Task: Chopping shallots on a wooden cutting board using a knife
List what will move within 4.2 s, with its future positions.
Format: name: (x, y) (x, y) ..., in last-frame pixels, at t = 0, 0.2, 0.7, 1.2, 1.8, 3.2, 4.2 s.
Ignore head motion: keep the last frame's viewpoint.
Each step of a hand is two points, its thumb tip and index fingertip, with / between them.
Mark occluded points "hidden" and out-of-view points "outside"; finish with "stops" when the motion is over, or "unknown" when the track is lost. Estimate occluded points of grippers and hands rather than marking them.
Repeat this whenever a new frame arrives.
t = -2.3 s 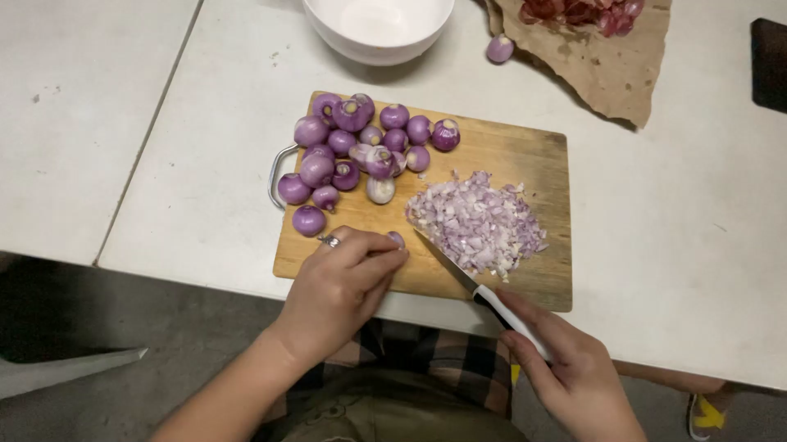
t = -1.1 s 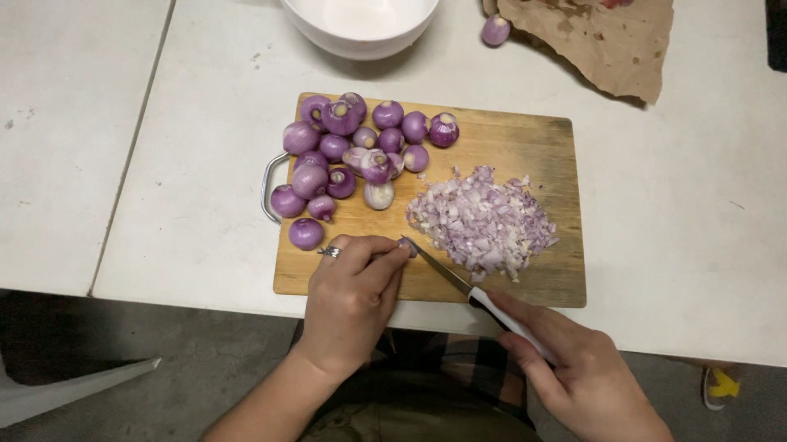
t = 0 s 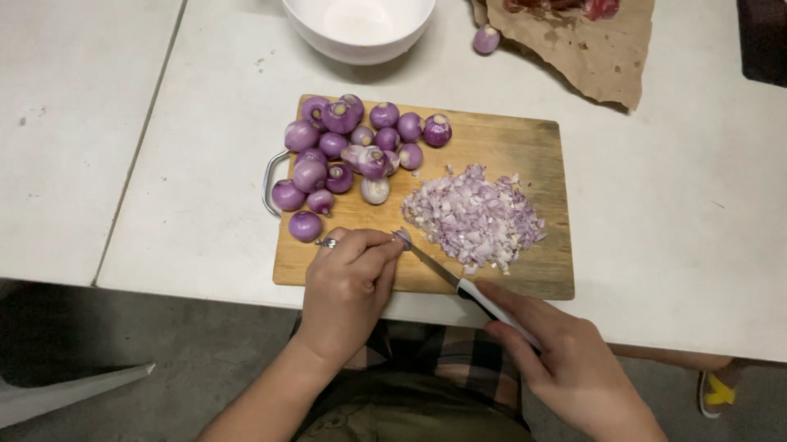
knife with white and black handle: (465, 287) (475, 290) (461, 290) (494, 314) (477, 292) (476, 290) (460, 282)
left hand: (397, 249)/(403, 246) (396, 248)/(401, 245) (397, 245)/(400, 249) (400, 247)/(402, 232) (412, 246)/(412, 239) (416, 242)/(416, 239) (409, 244)/(414, 239)
right hand: (495, 331)/(479, 285) (507, 339)/(493, 286) (490, 334)/(476, 288) (534, 362)/(509, 307) (504, 343)/(497, 292) (502, 342)/(494, 288) (482, 332)/(474, 281)

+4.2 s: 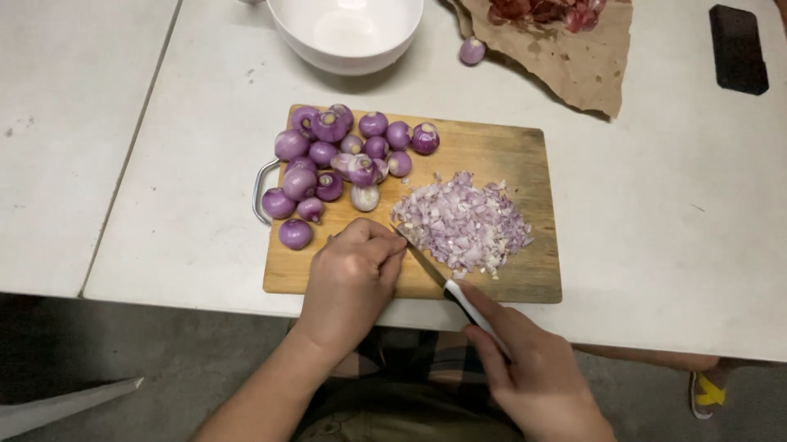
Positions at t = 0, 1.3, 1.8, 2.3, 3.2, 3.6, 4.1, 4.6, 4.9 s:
knife with white and black handle: (451, 287) (448, 292) (530, 275) (579, 296) (563, 289) (550, 297) (479, 263) (510, 257) (514, 256)
pale peeled shallot half: hidden hidden hidden hidden hidden (393, 251) (430, 374) (427, 381) (425, 384)
left hand: (399, 250)/(405, 245) (396, 254)/(402, 250) (447, 224)/(472, 208) (465, 234)/(460, 242) (373, 204)/(373, 190) (390, 265)/(382, 243) (383, 234)/(380, 229) (410, 332)/(430, 322) (416, 355)/(430, 334)
right hand: (473, 336)/(464, 286) (473, 337)/(465, 291) (553, 325)/(555, 279) (596, 348)/(615, 309) (582, 341)/(590, 302) (571, 342)/(579, 309) (496, 306)/(507, 275) (534, 306)/(532, 273) (541, 302)/(535, 272)

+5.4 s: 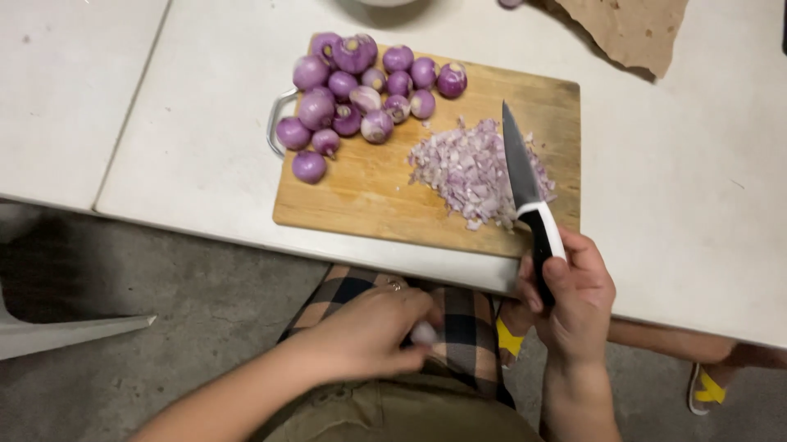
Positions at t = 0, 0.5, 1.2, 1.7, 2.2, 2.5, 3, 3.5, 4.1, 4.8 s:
knife with white and black handle: (531, 209) (487, 225) (457, 244) (439, 227) (499, 264) (505, 259) (482, 251) (478, 244) (480, 245) (471, 243)
pale peeled shallot half: (423, 334) (388, 191) (392, 175) (391, 176) (400, 181) (399, 193) (402, 184) (410, 179) (409, 178) (404, 187)
left hand: (432, 353)/(434, 328) (400, 202)/(397, 161) (392, 191)/(385, 177) (391, 190)/(385, 178) (370, 183)/(392, 149) (391, 213)/(401, 193) (405, 198)/(406, 177) (408, 189)/(405, 183) (406, 189)/(405, 181) (401, 198)/(420, 163)
right hand: (553, 262)/(546, 231) (520, 275)/(517, 235) (483, 291)/(479, 242) (463, 274)/(456, 229) (534, 312)/(523, 266) (536, 304)/(528, 262) (509, 301)/(503, 255) (505, 291)/(499, 242) (508, 289)/(500, 241) (499, 288)/(487, 243)

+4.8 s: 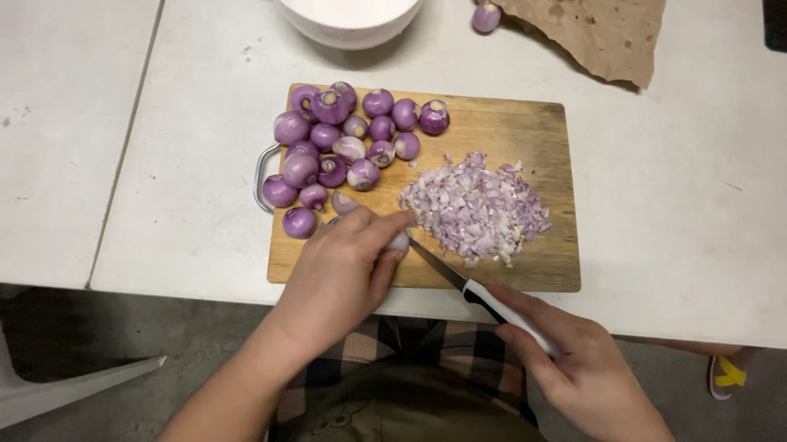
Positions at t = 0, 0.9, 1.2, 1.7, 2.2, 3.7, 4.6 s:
knife with white and black handle: (472, 289) (469, 293) (464, 294) (475, 299) (467, 299) (450, 298) (439, 295)
left hand: (396, 251)/(412, 214) (401, 247)/(399, 243) (399, 250)/(406, 233) (398, 249)/(395, 247) (396, 250)/(397, 243) (383, 262)/(395, 251) (382, 260)/(389, 258)
right hand: (506, 335)/(489, 286) (504, 344)/(488, 294) (496, 345)/(481, 294) (512, 356)/(497, 301) (501, 355)/(489, 304) (480, 350)/(470, 297) (468, 347)/(460, 296)

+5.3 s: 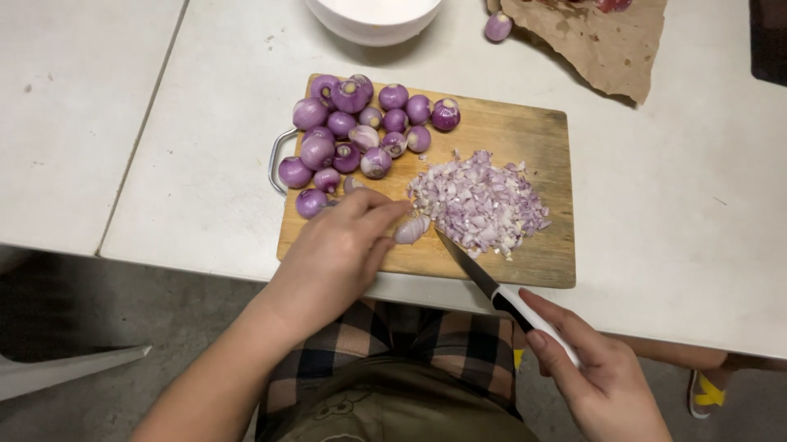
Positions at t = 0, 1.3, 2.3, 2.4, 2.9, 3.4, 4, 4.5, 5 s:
knife with white and black handle: (499, 295) (489, 283) (480, 286) (477, 285) (480, 290) (499, 281) (514, 304) (509, 301) (517, 304)
pale peeled shallot half: (412, 228) (420, 234) (425, 227) (424, 226) (430, 233) (416, 210) (409, 204) stops
left hand: (389, 238)/(409, 203) (428, 252)/(426, 227) (426, 241)/(429, 225) (422, 243)/(428, 227) (426, 240)/(429, 226) (418, 220)/(417, 209) (448, 254)/(431, 231) (431, 259)/(435, 227) (432, 248)/(432, 227)
right hand: (537, 339)/(522, 296) (524, 324)/(511, 280) (507, 340)/(504, 291) (505, 341)/(502, 288) (505, 342)/(502, 294) (529, 335)/(524, 286) (546, 353)/(540, 306) (542, 351)/(533, 305) (548, 355)/(543, 307)

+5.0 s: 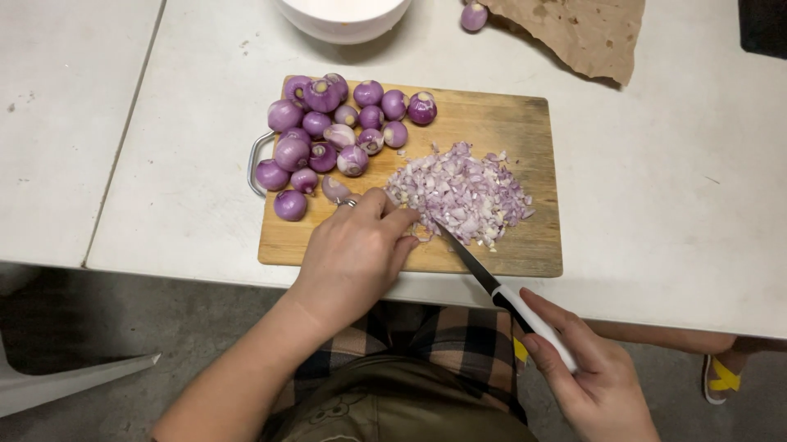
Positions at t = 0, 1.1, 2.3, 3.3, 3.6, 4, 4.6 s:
knife with white and black handle: (500, 293) (493, 294) (490, 295) (469, 282) (482, 286) (493, 299) (468, 286)
left hand: (412, 242)/(411, 220) (422, 240)/(408, 247) (420, 239)/(404, 246) (410, 237)/(401, 242) (366, 234)/(386, 212) (402, 238)/(397, 235) (409, 235)/(401, 238)
right hand: (533, 343)/(527, 296) (525, 343)/(517, 298) (520, 348)/(515, 295) (496, 328)/(489, 284) (518, 338)/(507, 289) (527, 347)/(518, 298) (501, 337)/(493, 288)

